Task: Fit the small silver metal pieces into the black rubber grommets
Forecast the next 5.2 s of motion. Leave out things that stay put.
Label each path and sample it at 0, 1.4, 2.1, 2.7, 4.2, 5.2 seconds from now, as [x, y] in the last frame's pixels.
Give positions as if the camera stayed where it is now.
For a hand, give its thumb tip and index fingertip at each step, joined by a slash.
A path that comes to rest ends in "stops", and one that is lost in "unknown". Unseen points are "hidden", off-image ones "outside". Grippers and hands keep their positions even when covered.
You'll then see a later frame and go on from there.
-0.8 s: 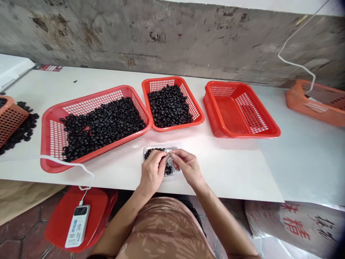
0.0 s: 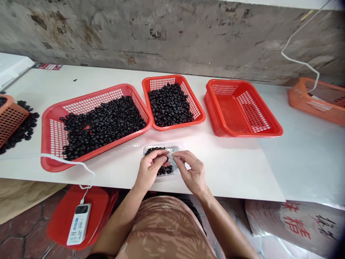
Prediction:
left hand: [168, 157]/[169, 153] [163, 159]/[164, 157] [165, 159]/[167, 156] [165, 158]/[168, 162] [166, 159]/[165, 153] [168, 160]/[170, 161]
right hand: [176, 158]/[171, 156] [167, 160]/[168, 162] [167, 160]/[162, 159] [167, 160]/[161, 158] [166, 163]/[164, 153] [164, 163]/[161, 154]

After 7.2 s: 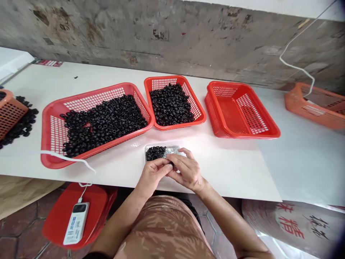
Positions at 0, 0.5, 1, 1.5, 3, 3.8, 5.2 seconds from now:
left hand: [173, 165]/[175, 168] [167, 158]/[168, 153] [161, 157]/[161, 151] [140, 151]/[142, 150] [137, 185]/[135, 179] [126, 182]/[128, 178] [122, 180]/[121, 179]
right hand: [166, 170]/[166, 156] [170, 162]/[169, 148] [195, 115]/[195, 105] [198, 142]/[195, 140] [191, 139]/[189, 144] [190, 140]/[188, 144] [193, 135]/[190, 140]

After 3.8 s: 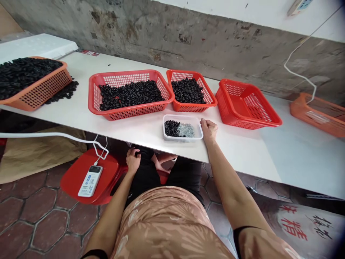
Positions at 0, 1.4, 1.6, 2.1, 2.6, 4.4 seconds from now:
left hand: [137, 154]/[139, 151] [135, 151]/[133, 152] [137, 154]/[135, 155] [142, 154]/[139, 155] [144, 156]/[141, 157] [140, 156]/[142, 153]

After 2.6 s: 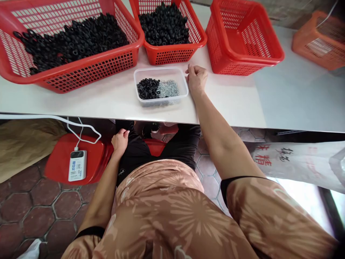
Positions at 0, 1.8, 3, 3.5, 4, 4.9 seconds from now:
right hand: [190, 63]/[186, 74] [179, 70]/[178, 83] [179, 71]/[178, 83] [179, 71]/[177, 82] [179, 71]/[178, 82] [181, 73]/[180, 82]

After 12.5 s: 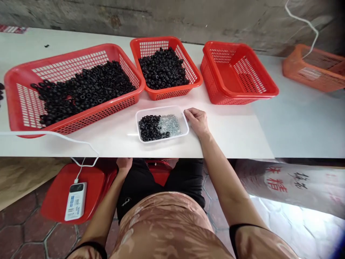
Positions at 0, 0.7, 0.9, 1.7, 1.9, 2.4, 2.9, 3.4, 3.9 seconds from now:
left hand: [129, 154]/[129, 151] [130, 153]/[128, 149] [130, 153]/[128, 148] [129, 156]/[128, 156] [129, 156]/[129, 158] [144, 166]/[146, 164] [153, 92]/[153, 97] [151, 96]/[152, 99] [155, 98]/[157, 102]
right hand: [185, 111]/[184, 116] [185, 111]/[185, 117] [185, 110]/[185, 116] [188, 106]/[185, 113] [188, 107]/[185, 114] [187, 107]/[184, 111] [188, 106]/[187, 109] [167, 122]/[163, 127] [168, 130]/[163, 132]

